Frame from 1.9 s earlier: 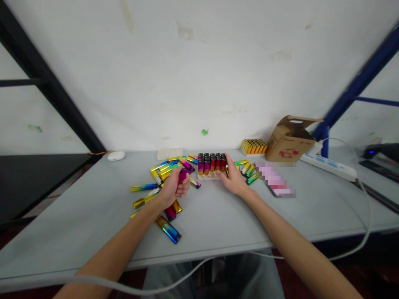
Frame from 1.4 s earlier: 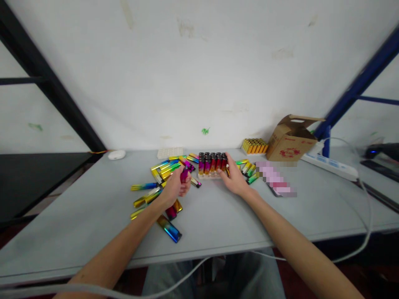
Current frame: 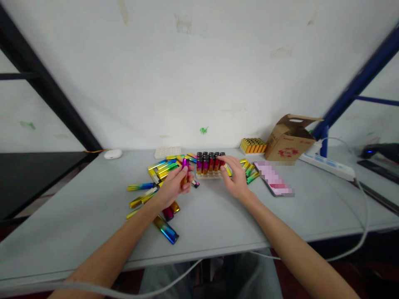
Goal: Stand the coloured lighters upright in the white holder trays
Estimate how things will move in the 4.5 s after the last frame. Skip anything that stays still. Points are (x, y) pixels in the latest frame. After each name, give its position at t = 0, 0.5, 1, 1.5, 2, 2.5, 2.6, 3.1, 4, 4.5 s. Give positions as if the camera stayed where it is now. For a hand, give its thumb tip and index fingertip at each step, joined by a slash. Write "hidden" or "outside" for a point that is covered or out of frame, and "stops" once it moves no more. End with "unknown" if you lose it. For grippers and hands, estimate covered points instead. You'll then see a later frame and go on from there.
magenta-gold lighter: (185, 171) (198, 174) (203, 175) (222, 163) (215, 166) (212, 165) stops
magenta-gold lighter: hidden (184, 168) (184, 168) (184, 168) (184, 168) (184, 168) (184, 168) (185, 169) (177, 157) (193, 173)
left hand: (192, 167)/(194, 171) (204, 179)/(205, 183) (208, 183)/(209, 187) (198, 177)/(198, 173) (191, 169)/(193, 169) (183, 164)/(184, 155) (184, 167)/(187, 158) (181, 170)/(190, 166) (183, 159)/(184, 154) (196, 165)/(200, 174)
right hand: (222, 167)/(217, 158) (210, 176)/(205, 168) (207, 175)/(208, 169) (222, 163)/(221, 158) (218, 165)/(216, 162) (217, 169)/(213, 159) (217, 169)/(214, 159) (218, 169)/(215, 159) (221, 167)/(221, 156) (221, 169)/(219, 163)

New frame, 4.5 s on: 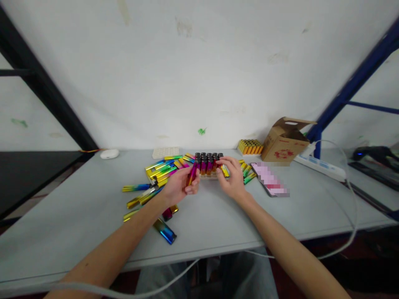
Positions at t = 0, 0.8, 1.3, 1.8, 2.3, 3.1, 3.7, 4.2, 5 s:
magenta-gold lighter: (192, 174) (194, 174) (191, 177) (189, 176) (189, 177) (190, 178) (202, 176) (203, 178) (219, 164)
left hand: (194, 166)/(198, 175) (195, 165)/(205, 179) (194, 164)/(193, 185) (192, 166)/(189, 183) (192, 167)/(190, 184) (191, 166)/(194, 182) (207, 176)/(209, 179) (210, 180)/(212, 183) (202, 171)/(203, 173)
right hand: (219, 170)/(217, 164) (222, 167)/(218, 163) (222, 167)/(218, 163) (223, 167)/(218, 164) (223, 167)/(219, 163) (223, 167)/(219, 164) (219, 171)/(214, 169) (209, 176)/(207, 170) (223, 164)/(224, 157)

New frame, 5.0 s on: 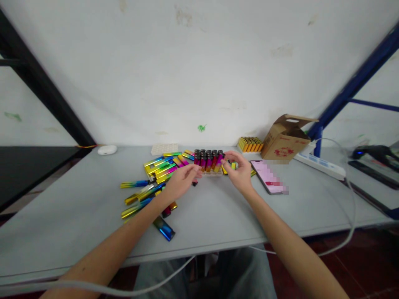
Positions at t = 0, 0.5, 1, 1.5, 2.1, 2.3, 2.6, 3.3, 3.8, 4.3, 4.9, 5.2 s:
magenta-gold lighter: (178, 163) (178, 163) (178, 163) (178, 163) (185, 171) (185, 171) (185, 173) (186, 174) (189, 175) (191, 174) (196, 166) (209, 171)
left hand: (202, 168)/(203, 170) (191, 166)/(192, 170) (169, 156)/(171, 155) (172, 170)/(184, 164) (182, 173)/(188, 170) (182, 173)/(189, 171) (181, 176)/(190, 173) (184, 174)/(190, 175) (185, 174)/(192, 174) (185, 175)/(192, 174) (191, 170)/(195, 166) (201, 174)/(202, 170)
right hand: (223, 161)/(224, 154) (219, 165)/(217, 160) (220, 165)/(217, 159) (221, 166)/(218, 158) (220, 166)/(218, 158) (220, 166)/(218, 158) (221, 165)/(218, 158) (221, 165)/(218, 158) (221, 165)/(219, 157) (222, 164)/(220, 157) (221, 165)/(221, 157) (205, 177)/(203, 170)

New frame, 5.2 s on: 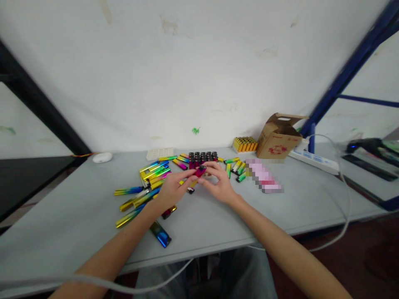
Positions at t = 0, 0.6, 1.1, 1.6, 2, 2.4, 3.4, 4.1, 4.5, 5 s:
magenta-gold lighter: (196, 174) (221, 163) (219, 168) (224, 167) (222, 168) (223, 168) (219, 170) (219, 170) (219, 166) (218, 164)
left hand: (195, 176)/(197, 172) (197, 178)/(198, 182) (195, 177)/(197, 184) (196, 179)/(196, 187) (196, 181)/(196, 188) (197, 181)/(196, 190) (197, 182)/(195, 191) (194, 179)/(194, 189) (191, 178)/(196, 185) (191, 178)/(196, 184)
right hand: (199, 180)/(198, 173) (220, 158)/(217, 158) (221, 159)/(216, 170) (228, 154)/(228, 176) (224, 155)/(226, 176) (223, 156)/(226, 175) (218, 162)/(220, 176) (220, 159)/(220, 176) (222, 157)/(216, 165) (220, 158)/(212, 157)

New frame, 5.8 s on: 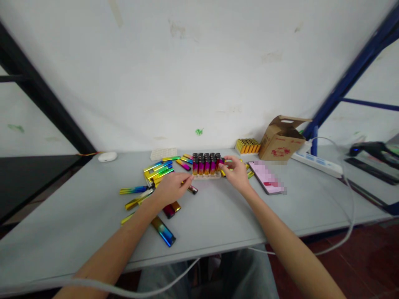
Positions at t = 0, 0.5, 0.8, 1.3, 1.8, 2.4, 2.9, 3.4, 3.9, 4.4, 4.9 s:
magenta-gold lighter: (168, 211) (168, 211) (168, 211) (168, 211) (168, 211) (162, 203) (165, 200) (174, 197) (177, 196) (191, 176) (203, 168)
blue-gold lighter: (163, 232) (163, 232) (163, 232) (163, 232) (163, 232) (175, 213) stops
green-gold lighter: (176, 206) (176, 206) (176, 206) (176, 206) (176, 206) (171, 197) (175, 194) (181, 189) stops
left hand: (194, 179)/(190, 187) (193, 178)/(191, 185) (189, 176)/(191, 176) (178, 165)/(178, 166) (170, 161)/(169, 163) (166, 160)/(164, 164) (168, 161)/(168, 163) (167, 160)/(168, 167) (173, 163)/(175, 170) (191, 182)/(193, 181) (196, 177)/(198, 182)
right hand: (220, 164)/(221, 160) (219, 167)/(218, 162) (220, 167)/(219, 161) (222, 167)/(221, 160) (211, 179)/(206, 177) (176, 219)/(166, 214) (178, 206)/(169, 207) (184, 197)/(183, 197) (186, 198)/(187, 192) (196, 178)/(198, 169) (213, 156)/(203, 160)

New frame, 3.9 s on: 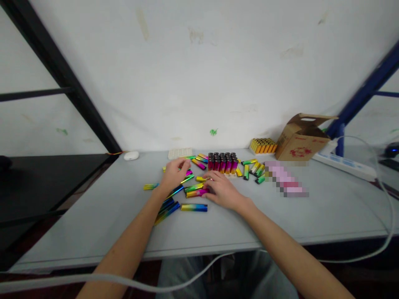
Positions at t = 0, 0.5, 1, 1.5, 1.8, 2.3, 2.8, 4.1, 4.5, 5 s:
magenta-gold lighter: (197, 193) (209, 174) (222, 166) (241, 159) (245, 158) (240, 162) (240, 163) (236, 164) (230, 167) (226, 170)
left hand: (190, 161)/(191, 168) (207, 180)/(209, 179) (213, 176)/(214, 180) (205, 167)/(206, 176) (203, 166)/(203, 176) (203, 167)/(203, 176) (203, 168)/(203, 177) (203, 168)/(202, 178) (203, 167)/(202, 176) (200, 166)/(200, 174)
right hand: (202, 196)/(203, 189) (213, 177)/(214, 167) (230, 155)/(219, 159) (241, 149)/(240, 166) (246, 148)/(246, 166) (241, 152)/(243, 171) (238, 155)/(240, 169) (235, 155)/(237, 172) (227, 163)/(220, 164) (222, 165)/(214, 168)

